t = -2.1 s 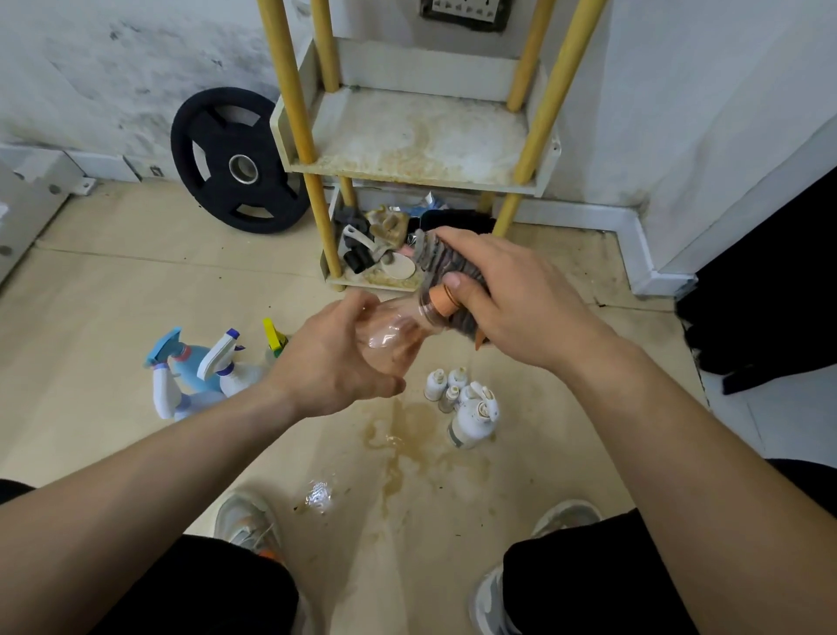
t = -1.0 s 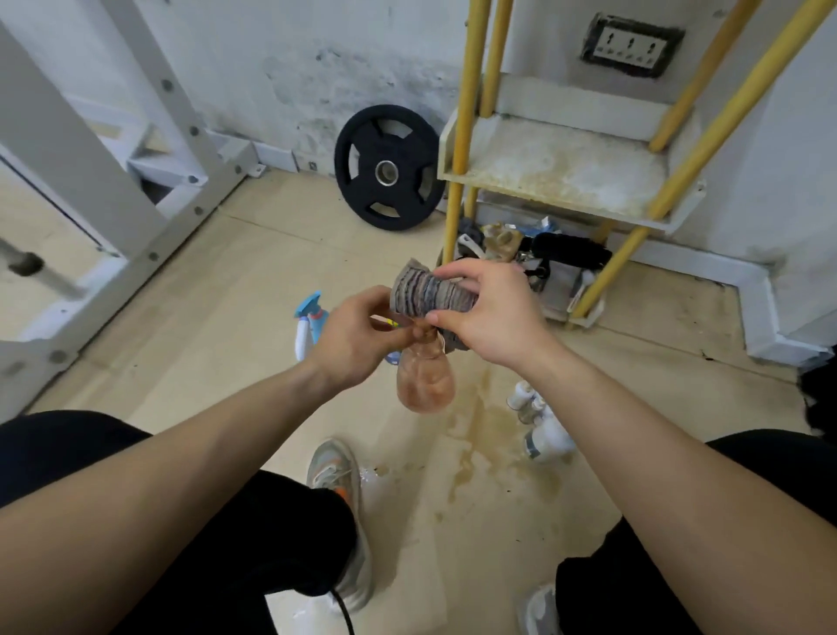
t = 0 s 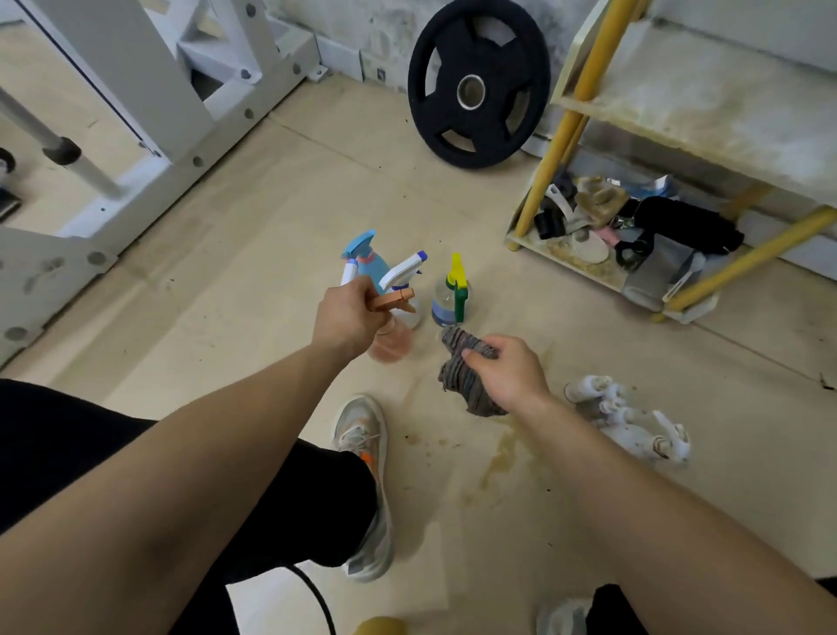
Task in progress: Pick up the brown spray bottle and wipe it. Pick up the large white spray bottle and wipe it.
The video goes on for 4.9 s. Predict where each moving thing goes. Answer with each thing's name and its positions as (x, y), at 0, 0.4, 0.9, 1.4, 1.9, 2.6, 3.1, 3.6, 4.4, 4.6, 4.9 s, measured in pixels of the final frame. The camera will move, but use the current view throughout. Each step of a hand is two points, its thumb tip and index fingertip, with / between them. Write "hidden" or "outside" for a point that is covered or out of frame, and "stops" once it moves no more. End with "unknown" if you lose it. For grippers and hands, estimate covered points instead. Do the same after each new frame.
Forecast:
brown translucent spray bottle: (390, 333) (392, 340) (399, 354) (415, 360) (415, 360) (415, 360) (415, 360) (415, 360) hidden hidden hidden
large white spray bottle with teal label: (641, 443) (641, 443) (641, 443) (641, 443) (641, 443) (647, 455) (677, 458) outside (802, 289) (790, 284) (767, 271)
grey striped cloth: (468, 372) (465, 376) (503, 373) (679, 442) (773, 525) (714, 492) (770, 475) outside outside outside outside
left hand: (382, 316)/(376, 310) (382, 325)/(375, 321) (410, 303)/(406, 281) (601, 400)/(598, 368) (636, 460)/(628, 419) (659, 462)/(659, 443) (695, 449)/(699, 442) outside outside outside outside
right hand: (466, 349)/(477, 369) (465, 355)/(470, 371) (504, 349)/(510, 369) (697, 414)/(689, 435) (805, 509)/(788, 524) (741, 479)/(727, 491) (803, 452)/(777, 461) outside outside outside outside

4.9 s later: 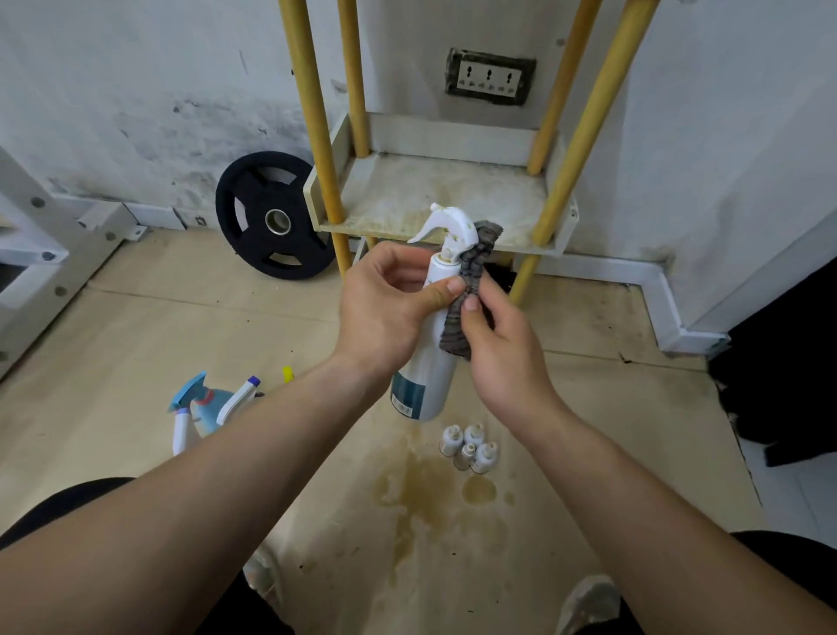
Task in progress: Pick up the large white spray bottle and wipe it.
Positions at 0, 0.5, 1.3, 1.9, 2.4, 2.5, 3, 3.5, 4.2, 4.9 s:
large white spray bottle with teal label: (430, 340) (447, 354) (436, 350) (439, 362) (436, 363) (430, 363) (432, 360) (436, 385) (433, 374) (424, 380)
grey striped cloth: (469, 288) (491, 280) (468, 266) (473, 260) (460, 257) (448, 262) (501, 238) (497, 255) (504, 247) (492, 257)
left hand: (462, 283)/(439, 265) (451, 293)/(451, 276) (450, 281)/(448, 264) (438, 293)/(458, 274) (437, 279)/(458, 283) (436, 286)/(453, 282) (443, 291)/(465, 293) (457, 307)/(463, 334) (459, 300)/(462, 332) (465, 309)/(473, 333)
right hand: (466, 289)/(441, 270) (480, 282)/(455, 266) (464, 286)/(472, 245) (461, 291)/(457, 243) (450, 300)/(450, 261) (448, 302)/(437, 271) (513, 252)/(497, 211) (497, 271)/(482, 243) (496, 269)/(485, 243) (515, 243)/(487, 254)

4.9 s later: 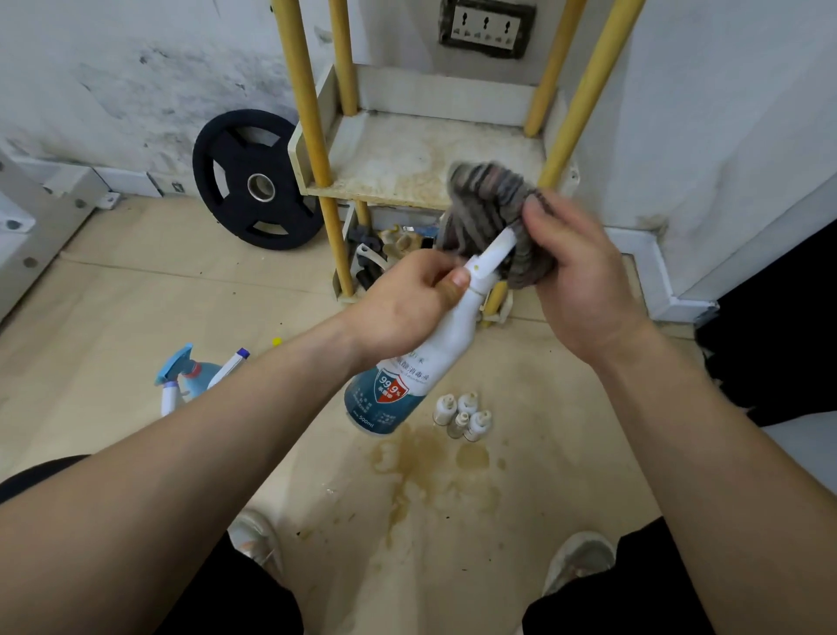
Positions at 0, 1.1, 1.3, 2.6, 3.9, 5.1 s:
large white spray bottle with teal label: (424, 346) (418, 365) (422, 353) (422, 297) (484, 256) (440, 253)
grey striped cloth: (494, 216) (486, 247) (489, 249) (475, 274) (538, 229) (470, 219)
left hand: (465, 273)/(473, 298) (457, 263)/(447, 262) (456, 266)/(445, 258) (409, 210)/(420, 213) (458, 264)/(478, 252) (455, 257)/(439, 242)
right hand: (520, 200)/(488, 213) (491, 237)/(474, 217) (492, 247)/(484, 223) (489, 265)/(471, 216) (463, 259)/(520, 186) (455, 287)/(476, 202)

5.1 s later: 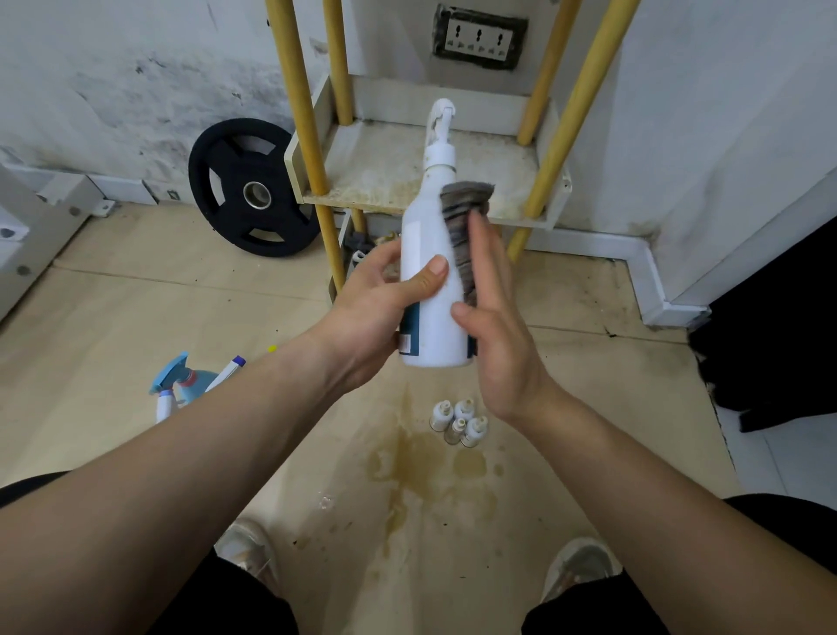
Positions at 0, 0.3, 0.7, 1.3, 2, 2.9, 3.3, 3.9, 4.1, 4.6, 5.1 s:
large white spray bottle with teal label: (435, 262) (445, 253) (439, 252) (440, 240) (446, 253) (447, 247) (413, 235) (444, 241) (452, 252) (412, 224) (470, 246)
grey striped cloth: (464, 229) (486, 244) (473, 239) (483, 259) (470, 211) (494, 250) (444, 260) (486, 262) (479, 220) (433, 253) (515, 242)
left hand: (450, 266)/(434, 251) (414, 259)/(425, 239) (427, 252)/(437, 256) (414, 245)/(426, 244) (443, 255)/(462, 243) (431, 248)/(456, 248) (415, 236)/(427, 228) (429, 240)/(445, 259) (453, 264)/(444, 259) (413, 235)/(413, 230) (436, 263)/(449, 247)
right hand: (450, 296)/(470, 212) (465, 276)/(488, 212) (461, 283)/(478, 211) (456, 286)/(481, 218) (453, 274)/(477, 200) (483, 253)/(486, 208) (433, 317)/(451, 246) (476, 270)/(489, 214) (480, 257)/(484, 194) (432, 314)/(438, 242) (511, 241)/(508, 199)

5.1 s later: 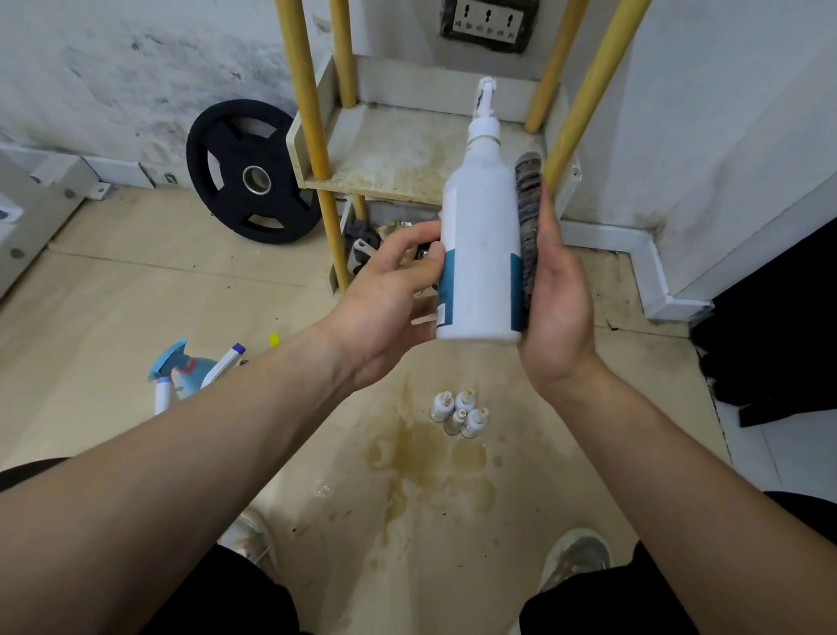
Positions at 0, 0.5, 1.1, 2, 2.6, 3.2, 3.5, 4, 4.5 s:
large white spray bottle with teal label: (480, 233) (436, 220) (478, 258) (433, 235) (440, 231) (475, 251) (473, 246) (420, 226) (484, 252)
grey striped cloth: (527, 229) (456, 220) (518, 213) (440, 245) (455, 239) (526, 244) (505, 217) (427, 263) (537, 239)
left hand: (445, 250)/(458, 234) (437, 224)/(449, 215) (476, 269)/(490, 249) (420, 244)/(444, 230) (426, 238)/(450, 230) (456, 257)/(475, 265) (469, 251)/(464, 251) (399, 222)/(419, 228) (437, 252)/(460, 211)
right hand: (523, 228)/(519, 185) (462, 273)/(464, 205) (525, 216)/(529, 165) (434, 316)/(438, 239) (453, 292)/(452, 229) (529, 227)/(489, 220) (497, 220)/(501, 186) (431, 322)/(429, 247) (533, 228)/(502, 207)

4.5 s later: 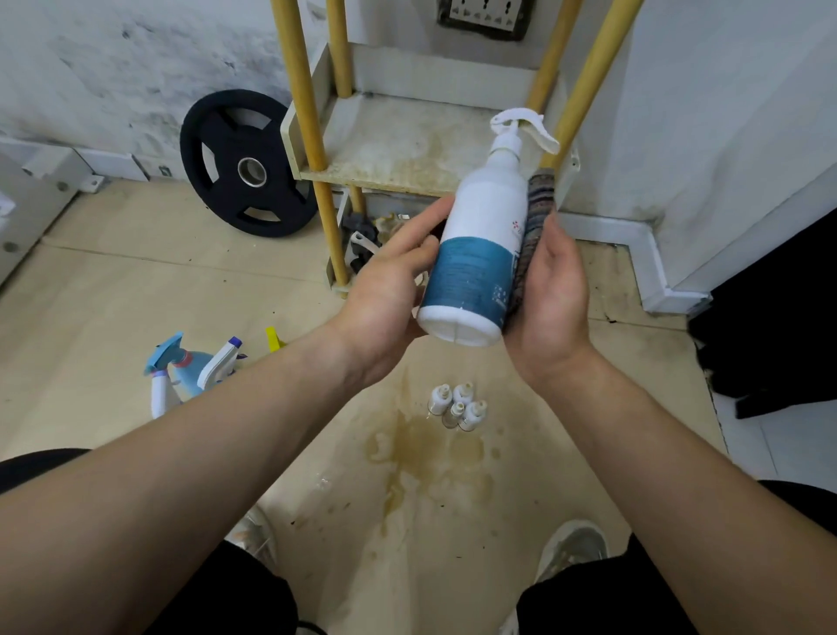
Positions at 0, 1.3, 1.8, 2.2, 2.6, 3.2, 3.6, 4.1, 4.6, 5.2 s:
large white spray bottle with teal label: (481, 242) (462, 233) (473, 237) (442, 240) (490, 244) (458, 241) (446, 278) (422, 293) (403, 307) (431, 311)
grey striped cloth: (535, 229) (496, 230) (517, 240) (452, 237) (479, 299) (468, 320) (513, 295) (493, 284) (465, 260) (490, 316)
left hand: (434, 243)/(457, 201) (434, 232)/(441, 193) (460, 244)/(451, 192) (429, 238)/(429, 206) (442, 263)/(448, 206) (475, 290)/(459, 193) (486, 305)/(483, 221) (481, 313)/(477, 254) (460, 317)/(462, 268) (481, 321)/(476, 248)
right hand: (531, 217)/(500, 197) (494, 233)/(501, 181) (517, 215)/(515, 174) (447, 274)/(439, 220) (541, 220)/(494, 216) (518, 243)/(471, 232) (534, 222)/(498, 223) (480, 248)/(478, 204) (474, 272)/(461, 221) (502, 250)/(481, 219)

